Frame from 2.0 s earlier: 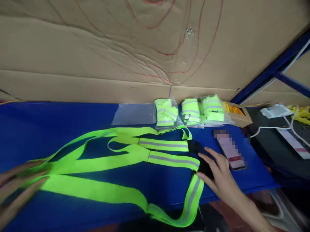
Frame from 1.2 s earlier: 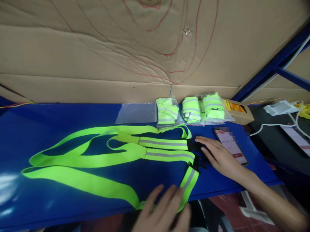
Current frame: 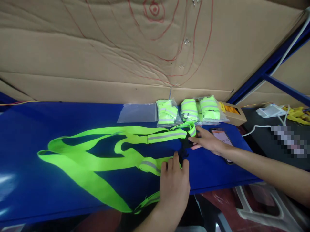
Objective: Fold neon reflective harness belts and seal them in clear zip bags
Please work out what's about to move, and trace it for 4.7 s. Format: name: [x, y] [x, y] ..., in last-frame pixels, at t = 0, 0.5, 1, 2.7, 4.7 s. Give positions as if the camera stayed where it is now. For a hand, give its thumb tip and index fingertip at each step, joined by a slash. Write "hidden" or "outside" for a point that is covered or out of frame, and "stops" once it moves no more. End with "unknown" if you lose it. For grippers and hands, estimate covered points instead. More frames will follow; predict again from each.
neon reflective harness belt: [130, 160] [131, 160] [134, 159] [144, 158] [137, 148]
left hand: [181, 168]/[183, 164] [185, 165]/[182, 162] [186, 168]/[183, 165] [86, 156]/[94, 147] [75, 145]/[69, 149]
right hand: [187, 138]/[188, 131] [186, 143]/[193, 139] [189, 148]/[189, 138] [188, 167]/[177, 150] [190, 143]/[190, 143]

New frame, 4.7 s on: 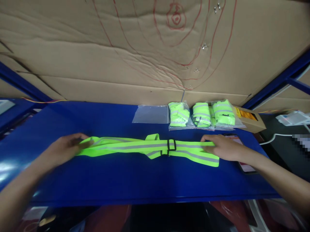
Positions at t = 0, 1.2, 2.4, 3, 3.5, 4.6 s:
left hand: [96, 140]/[90, 144] [92, 139]/[96, 142] [83, 146]/[88, 144] [88, 151]/[98, 137] [134, 173]/[145, 149] [193, 147]/[201, 142]
right hand: [203, 147]/[202, 147] [220, 145]/[212, 135] [206, 139]/[204, 131] [206, 140]/[203, 135] [208, 139]/[203, 136] [216, 144]/[207, 138]

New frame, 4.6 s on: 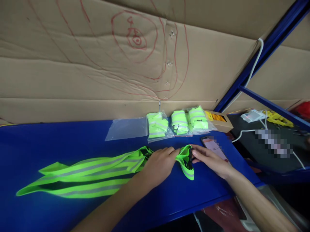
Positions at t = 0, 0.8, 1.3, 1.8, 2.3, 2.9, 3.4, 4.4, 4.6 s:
neon reflective harness belt: [121, 168] [128, 167] [119, 167] [112, 171] [113, 175] [119, 178] [116, 180] [99, 183] [94, 185]
left hand: [173, 158]/[180, 151] [168, 170]/[173, 157] [155, 169]/[163, 160] [151, 164]/[156, 162] [153, 164]/[155, 163] [170, 181]/[178, 173] [170, 169]/[172, 154] [158, 179]/[152, 153] [154, 181]/[151, 155]
right hand: [192, 152]/[186, 146] [189, 157]/[191, 151] [187, 155]/[184, 149] [177, 149]/[173, 145] [173, 153]/[181, 150] [173, 154]/[181, 150] [175, 153]/[172, 147] [164, 166]/[160, 160] [166, 164]/[164, 159]

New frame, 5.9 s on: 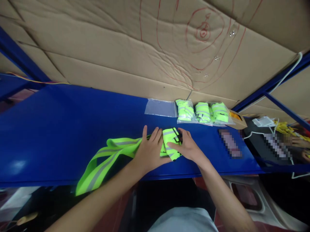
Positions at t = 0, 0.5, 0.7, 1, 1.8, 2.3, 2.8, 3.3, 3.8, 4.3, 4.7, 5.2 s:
neon reflective harness belt: [133, 148] [181, 138] [185, 138] [182, 142] [196, 137] [183, 142] [181, 147] [187, 144] [192, 138] [190, 139] [190, 142] [195, 143]
left hand: [173, 157]/[165, 135] [178, 152]/[177, 130] [173, 147]/[178, 131] [170, 152]/[176, 143] [166, 145]/[173, 146] [182, 157]/[182, 154] [183, 156]/[184, 157] [187, 154]/[187, 153] [196, 152]/[198, 147] [198, 158]/[198, 155] [198, 159]/[198, 153] [189, 160]/[191, 149]
right hand: [168, 144]/[177, 128] [194, 135]/[196, 124] [197, 136]/[193, 125] [194, 136]/[189, 127] [202, 132]/[198, 123] [196, 140]/[187, 128] [197, 143]/[190, 132] [193, 143]/[196, 138] [200, 134]/[205, 128] [194, 142]/[191, 131] [194, 142]/[194, 129] [194, 140]/[195, 127]

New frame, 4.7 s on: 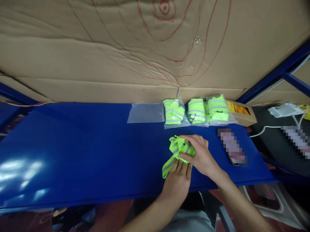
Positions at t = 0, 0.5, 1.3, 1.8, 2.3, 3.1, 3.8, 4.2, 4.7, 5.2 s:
neon reflective harness belt: [178, 151] [181, 154] [177, 153] [182, 156] [178, 158] [182, 159] [182, 156] [182, 155] [186, 157] [173, 163]
left hand: [187, 170]/[189, 163] [173, 176]/[176, 163] [177, 163]/[178, 150] [159, 172]/[169, 161] unknown
right hand: [181, 153]/[181, 137] [182, 150]/[183, 134] [185, 158]/[175, 144] [188, 155]/[194, 132] [202, 153]/[198, 145] [206, 157]/[205, 147] [229, 153]/[232, 137] [199, 169]/[196, 158] [213, 164]/[215, 150] [216, 154]/[217, 146]

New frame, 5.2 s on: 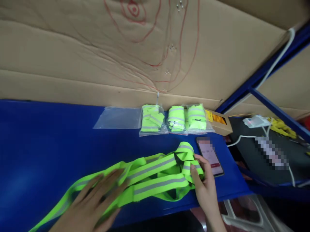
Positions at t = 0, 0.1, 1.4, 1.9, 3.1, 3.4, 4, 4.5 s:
neon reflective harness belt: [143, 179] [133, 175] [144, 169] [131, 170] [149, 167] [150, 165] [142, 171] [136, 176]
left hand: [115, 205]/[131, 183] [108, 205]/[123, 182] [121, 191]/[125, 168] [149, 202]/[146, 172] [144, 160]/[149, 145] [139, 161]/[147, 151] [142, 164]/[150, 151] [142, 157]/[145, 150]
right hand: [193, 166]/[194, 157] [196, 172]/[196, 161] [193, 170]/[193, 170] [181, 190]/[173, 185] [157, 155]/[161, 149] [155, 154]/[158, 148] [153, 155]/[155, 147] [151, 162]/[148, 149]

